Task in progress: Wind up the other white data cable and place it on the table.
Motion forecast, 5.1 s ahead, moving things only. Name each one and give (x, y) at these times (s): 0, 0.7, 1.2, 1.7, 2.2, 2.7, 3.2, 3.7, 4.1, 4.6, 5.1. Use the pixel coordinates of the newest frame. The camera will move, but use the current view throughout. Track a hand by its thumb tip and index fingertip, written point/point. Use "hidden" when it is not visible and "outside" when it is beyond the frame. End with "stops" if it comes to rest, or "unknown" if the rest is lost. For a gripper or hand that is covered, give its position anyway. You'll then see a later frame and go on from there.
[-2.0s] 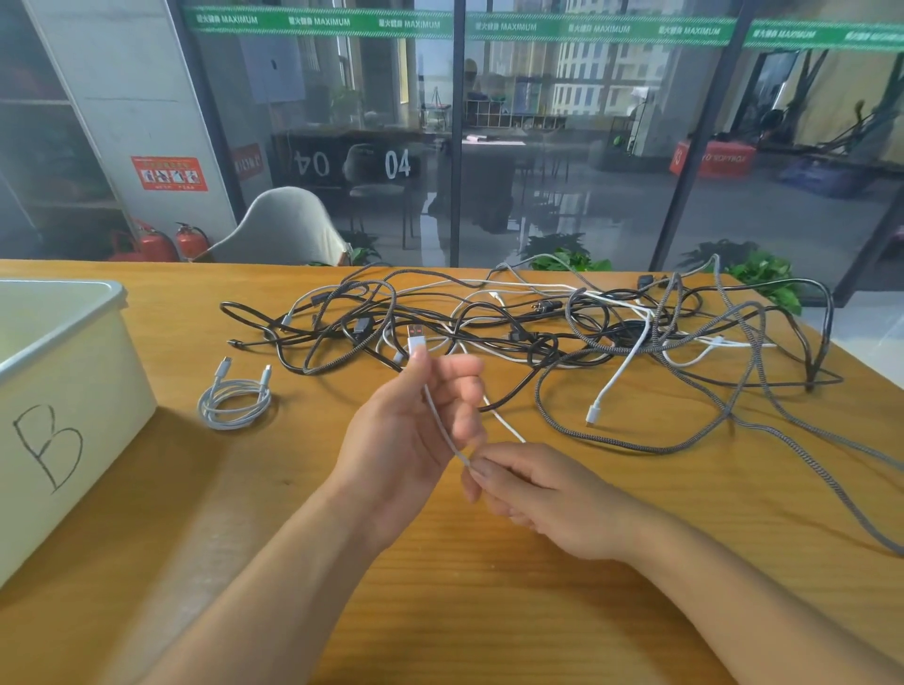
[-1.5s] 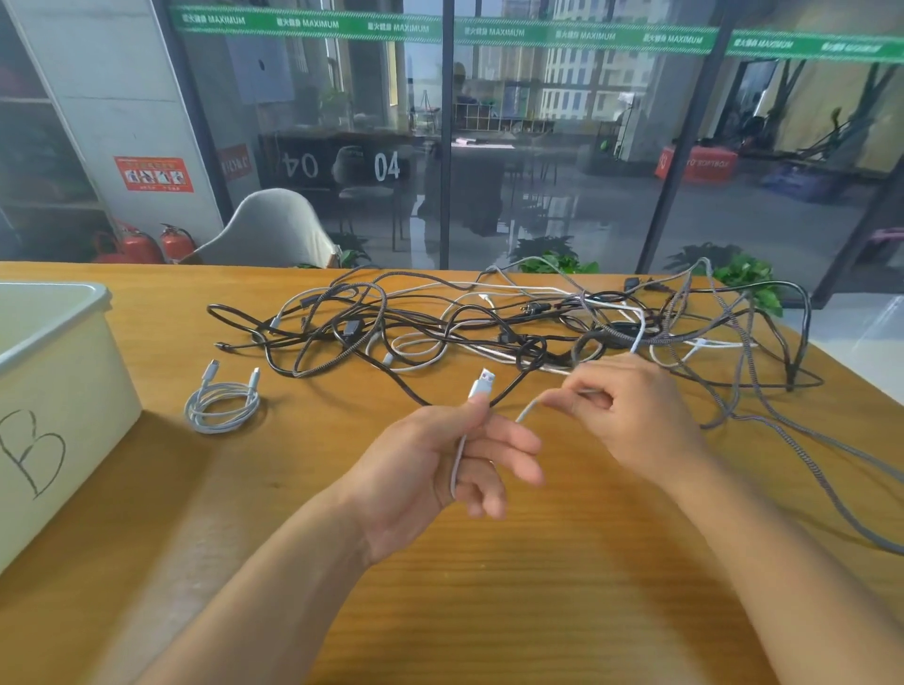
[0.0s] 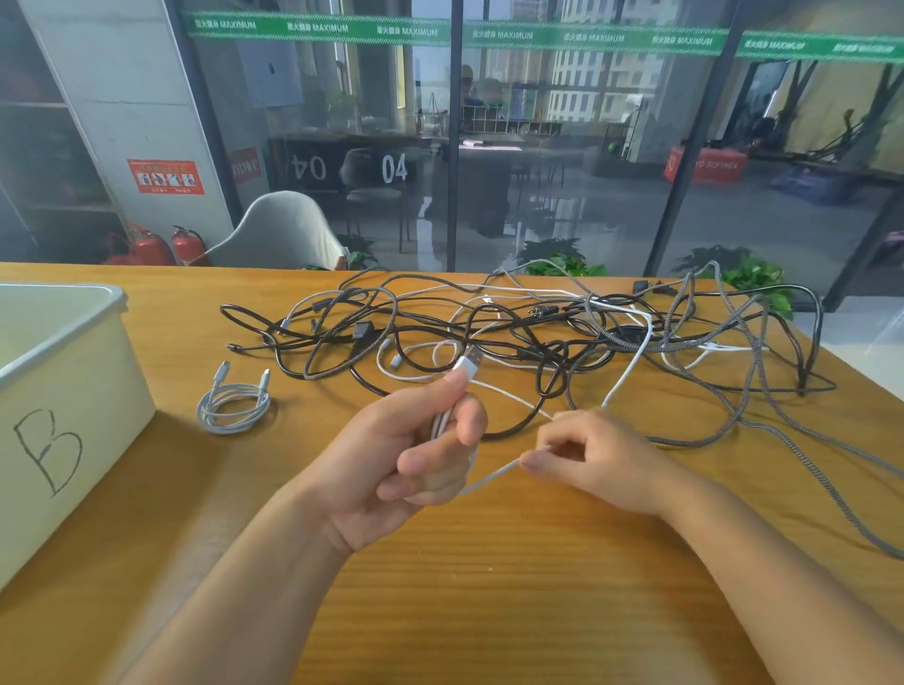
white USB data cable: (480, 482) (494, 460) (465, 433) (467, 426) (514, 442) (509, 462) (484, 449) (440, 438) (487, 455) (478, 454) (439, 425)
left hand: (463, 375)/(473, 433) (508, 416)/(551, 458) (457, 372)/(516, 385) (484, 378)/(546, 430) (526, 438)/(560, 501) (524, 415)/(570, 461) (491, 392)/(548, 433) (439, 353)/(510, 370) (507, 414)/(559, 480) (493, 402)/(531, 481) (432, 349)/(495, 367)
right hand: (517, 454)/(560, 474) (543, 381)/(532, 416) (481, 466)/(479, 506) (475, 484)/(517, 520) (566, 378)/(569, 398) (588, 354)/(576, 378) (545, 393)/(534, 416) (446, 521)/(452, 562) (523, 439)/(539, 464) (515, 419)/(513, 451) (452, 501)/(441, 548)

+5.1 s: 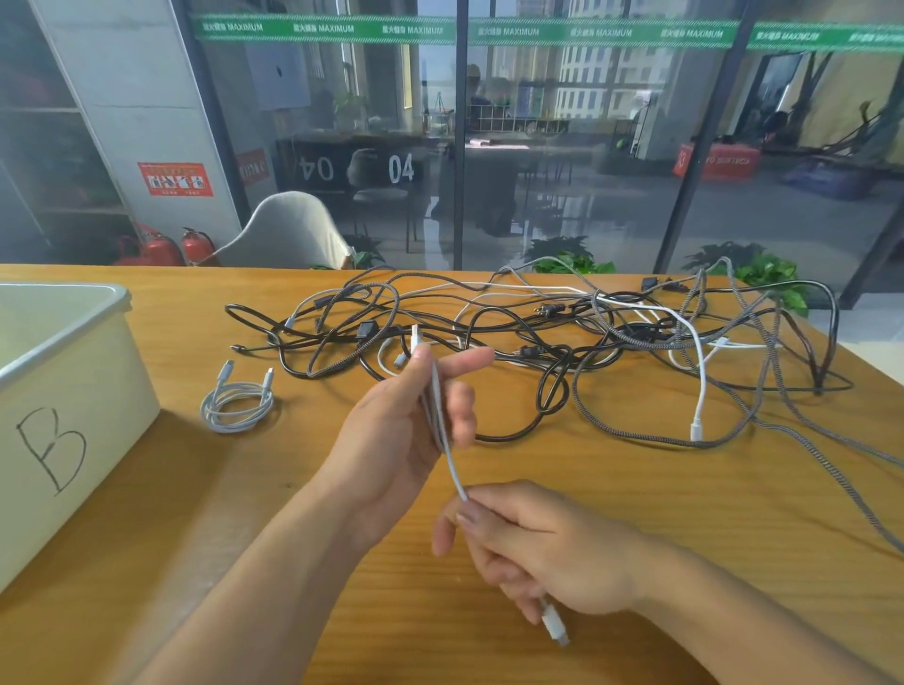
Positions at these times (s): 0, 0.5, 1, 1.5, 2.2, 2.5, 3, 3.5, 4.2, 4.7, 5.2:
white USB data cable: (441, 424) (449, 399) (490, 429) (484, 439) (488, 418) (484, 423) (489, 425) (492, 438) (496, 437) (495, 433) (526, 408)
left hand: (433, 346)/(498, 365) (451, 352)/(479, 423) (507, 386)/(517, 476) (445, 348)/(485, 417) (446, 358)/(478, 380) (442, 359)/(477, 378) (456, 372)/(484, 397) (464, 379)/(489, 404) (460, 378)/(492, 397) (466, 375)/(496, 392) (474, 401)/(493, 426)
right hand: (454, 501)/(443, 549) (539, 421)/(528, 414) (520, 399)/(491, 420) (514, 400)/(486, 412) (530, 401)/(505, 391) (506, 424)/(492, 419) (485, 436)/(507, 404) (505, 415)/(494, 397) (553, 377)/(565, 353) (504, 414)/(505, 386) (559, 376)/(554, 358)

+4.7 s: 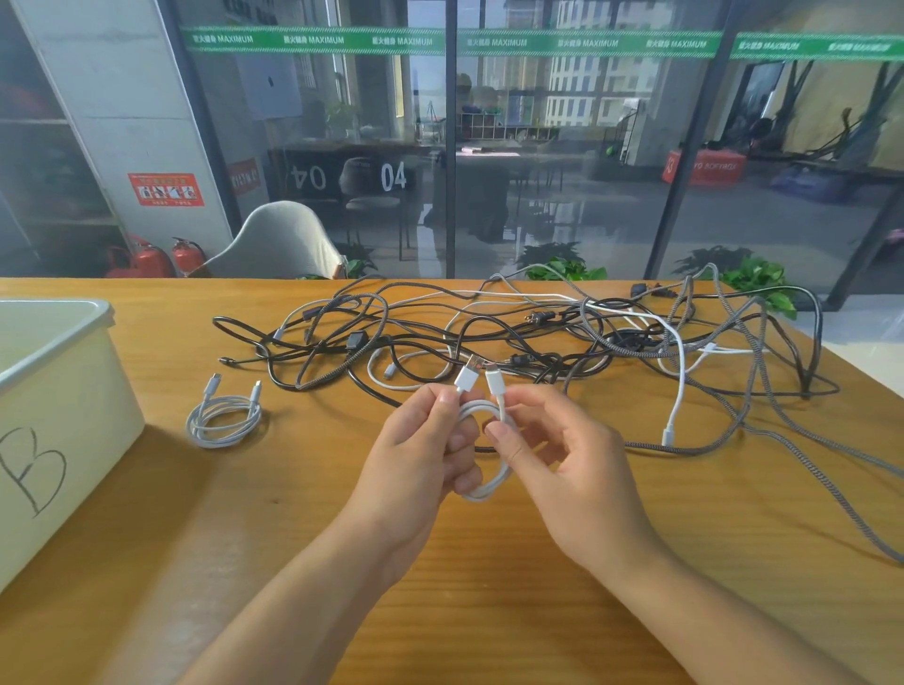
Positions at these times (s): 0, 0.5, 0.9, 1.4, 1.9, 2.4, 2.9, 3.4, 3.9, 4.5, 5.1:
white USB data cable: (483, 445) (514, 420) (508, 440) (506, 442) (496, 447) (484, 465) (459, 453) (480, 450) (484, 441) (470, 436) (476, 435)
left hand: (453, 387)/(484, 404) (462, 413)/(481, 438) (474, 415)/(506, 428) (496, 433)/(493, 411) (482, 443)/(476, 412) (486, 433)/(485, 421) (461, 408)/(447, 413) (466, 414)/(475, 400) (461, 401)/(490, 403) (434, 395)/(472, 394) (444, 390)/(483, 389)
right hand: (492, 426)/(492, 398) (545, 387)/(540, 369) (522, 406)/(516, 388) (522, 414)/(516, 396) (516, 419)/(506, 401) (499, 435)/(484, 418) (482, 452)/(474, 414) (492, 437)/(497, 409) (506, 423)/(496, 400) (517, 415)/(521, 390) (509, 414)/(472, 411)

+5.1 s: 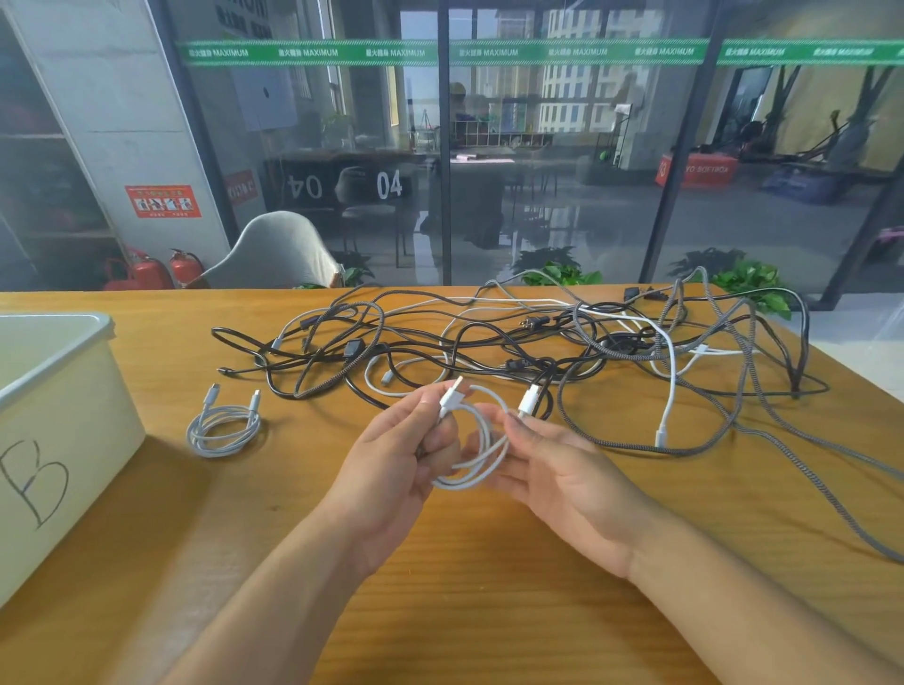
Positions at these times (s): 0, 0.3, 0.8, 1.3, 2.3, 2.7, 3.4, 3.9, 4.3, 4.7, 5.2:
white USB data cable: (472, 439) (499, 451) (511, 444) (506, 470) (485, 444) (474, 447) (490, 445) (489, 445) (491, 444) (491, 428) (484, 431)
left hand: (439, 396)/(478, 394) (469, 405)/(507, 394) (491, 415)/(519, 442) (482, 420)/(497, 467) (455, 404)/(467, 427) (453, 401)/(464, 433) (469, 411)/(472, 432) (462, 414)/(484, 407) (466, 410)/(486, 404) (444, 394)/(464, 387) (433, 399)/(432, 396)
right hand: (503, 418)/(468, 416) (504, 404)/(468, 417) (527, 390)/(506, 391) (531, 392)/(489, 422) (521, 403)/(524, 405) (487, 440)/(472, 430) (503, 422)/(497, 404) (516, 404)/(516, 406) (517, 407)/(515, 404) (523, 403)/(522, 403) (518, 408)/(514, 402)

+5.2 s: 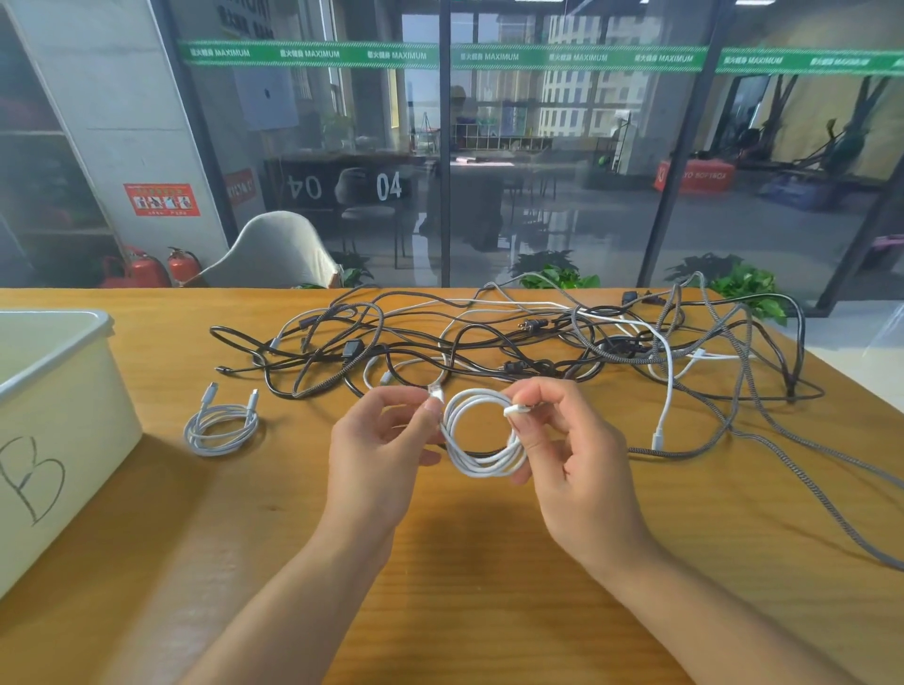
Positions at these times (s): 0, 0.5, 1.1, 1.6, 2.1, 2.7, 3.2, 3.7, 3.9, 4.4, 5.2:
white USB data cable: (483, 432) (507, 429) (499, 447) (489, 451) (470, 439) (483, 461) (474, 461) (482, 457) stops
left hand: (432, 400)/(431, 397) (490, 416)/(499, 433) (486, 433)/(479, 409) (469, 425)/(472, 414) (454, 413)/(460, 405) (463, 430)/(484, 422) (468, 438)/(483, 420) (472, 433)/(481, 419) (495, 460)/(489, 419) (479, 428)/(485, 410) (478, 444)/(474, 433)
right hand: (517, 410)/(513, 403) (536, 397)/(534, 392) (512, 415)/(510, 411) (509, 427)/(496, 418) (496, 433)/(493, 418) (490, 451)/(468, 451) (482, 442)/(472, 450) (505, 422)/(506, 418) (502, 420)/(503, 415) (497, 422)/(493, 420) (501, 434)/(506, 424)

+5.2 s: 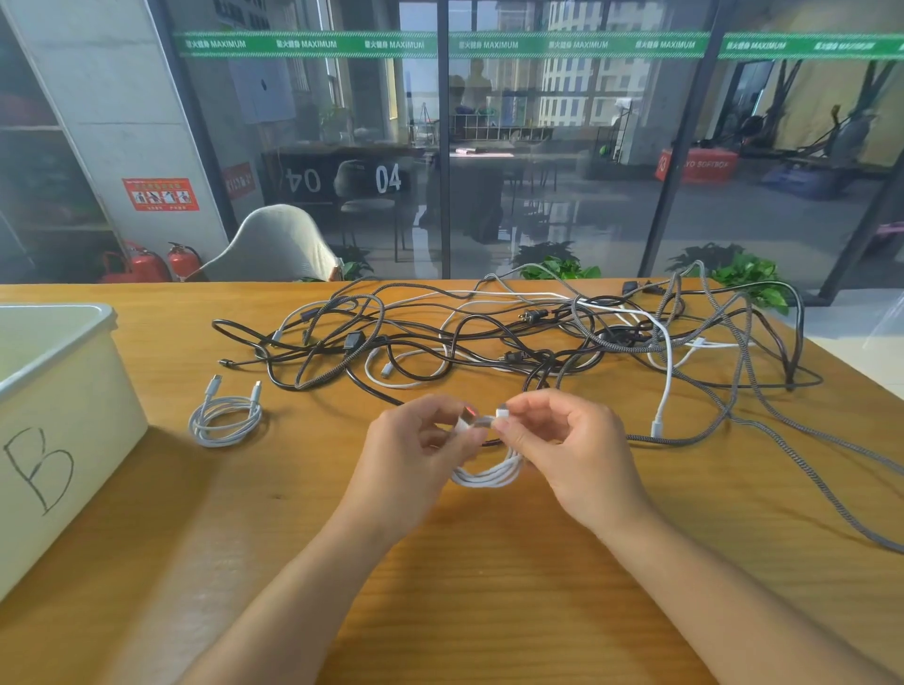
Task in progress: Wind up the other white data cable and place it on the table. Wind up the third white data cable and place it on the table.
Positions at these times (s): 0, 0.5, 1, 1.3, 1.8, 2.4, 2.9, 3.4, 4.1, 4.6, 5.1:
white USB data cable: (484, 451) (469, 470) (466, 471) (434, 481) (305, 481) (211, 455) stops
left hand: (478, 432)/(475, 421) (465, 458)/(469, 434) (472, 505)/(454, 434) (432, 516)/(416, 434) (301, 522)/(279, 441) (202, 479)/(181, 417) (241, 478)/(233, 428) (403, 471)/(387, 409) (463, 434)/(454, 387) (591, 453)/(579, 404) (589, 451)/(581, 397)
right hand: (501, 422)/(506, 412) (490, 448)/(489, 439) (484, 507)/(475, 434) (454, 505)/(448, 448) (326, 505)/(318, 457) (226, 462)/(221, 423) (263, 478)/(250, 439) (473, 454)/(453, 423) (517, 436)/(499, 409) (665, 450)/(642, 415) (639, 433)/(612, 397)

